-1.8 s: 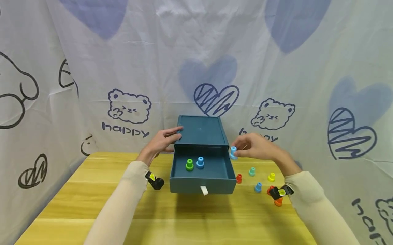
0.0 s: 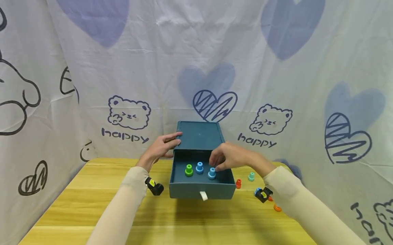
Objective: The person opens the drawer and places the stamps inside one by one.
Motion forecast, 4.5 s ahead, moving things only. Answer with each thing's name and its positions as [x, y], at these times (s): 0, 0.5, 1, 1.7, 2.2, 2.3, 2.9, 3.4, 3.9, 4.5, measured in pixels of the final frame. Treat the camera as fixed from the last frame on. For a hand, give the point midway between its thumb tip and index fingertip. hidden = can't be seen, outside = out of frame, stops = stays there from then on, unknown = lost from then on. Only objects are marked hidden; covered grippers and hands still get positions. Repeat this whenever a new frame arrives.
teal drawer with white tab: [202, 181] [202, 181] [202, 181] [202, 181] [202, 181] [202, 181] [201, 177] [199, 168] [199, 162] [199, 158]
right hand: [211, 166] [213, 162] [215, 169] [208, 192] [203, 196] [202, 196] [201, 192] [200, 177] [199, 167] [198, 161]

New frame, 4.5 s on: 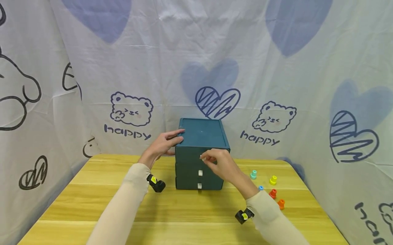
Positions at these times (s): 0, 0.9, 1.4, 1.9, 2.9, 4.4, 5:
teal drawer with white tab: [200, 171] [200, 171] [199, 171] [200, 172] [200, 182] [201, 191] [201, 192]
right hand: [200, 158] [198, 168] [197, 171] [197, 173] [198, 192] [197, 210] [198, 212]

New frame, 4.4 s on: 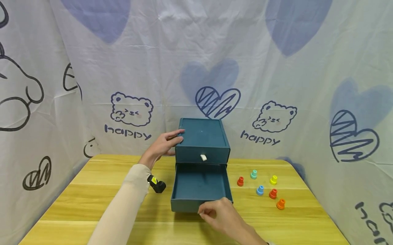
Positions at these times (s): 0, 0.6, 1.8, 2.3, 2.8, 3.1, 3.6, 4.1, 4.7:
right hand: [198, 210] [198, 212] [233, 176] [235, 176] [233, 181] [233, 181] [233, 181] [234, 176] [235, 174]

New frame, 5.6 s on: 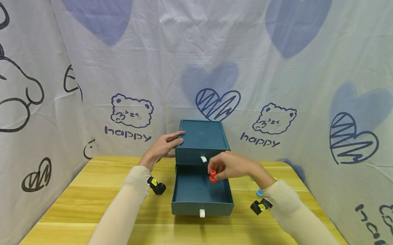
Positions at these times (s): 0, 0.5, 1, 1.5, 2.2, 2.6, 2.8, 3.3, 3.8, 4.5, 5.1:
red stamp: [213, 177] [200, 181] [193, 183] [189, 185] [189, 187] [189, 189] stops
right hand: [210, 174] [198, 178] [191, 180] [187, 181] [187, 184] [188, 186] [188, 187] [187, 187] [198, 180] [234, 171] [247, 171]

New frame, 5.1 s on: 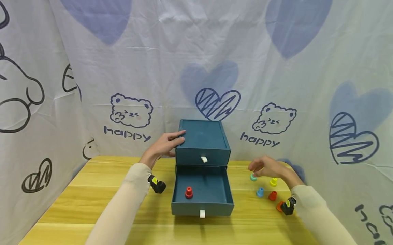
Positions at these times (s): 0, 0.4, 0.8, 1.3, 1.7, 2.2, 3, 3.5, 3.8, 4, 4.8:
mint green stamp: [253, 178] [253, 178] [253, 178] [253, 178] [254, 176] [254, 176] [252, 173] [248, 171] [246, 173] [245, 174] [237, 172]
right hand: [246, 171] [250, 169] [250, 170] [249, 171] [249, 173] [250, 173] [247, 169] [244, 168] [241, 169] [240, 170] [232, 169]

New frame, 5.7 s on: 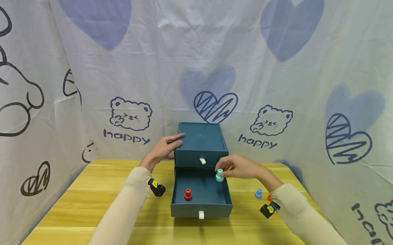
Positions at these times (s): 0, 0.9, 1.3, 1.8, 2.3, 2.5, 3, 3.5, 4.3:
mint green stamp: [219, 175] [205, 180] [202, 182] stops
right hand: [215, 172] [202, 176] [199, 179] [198, 180] [200, 178] [206, 176] [223, 172] [240, 176] [252, 186]

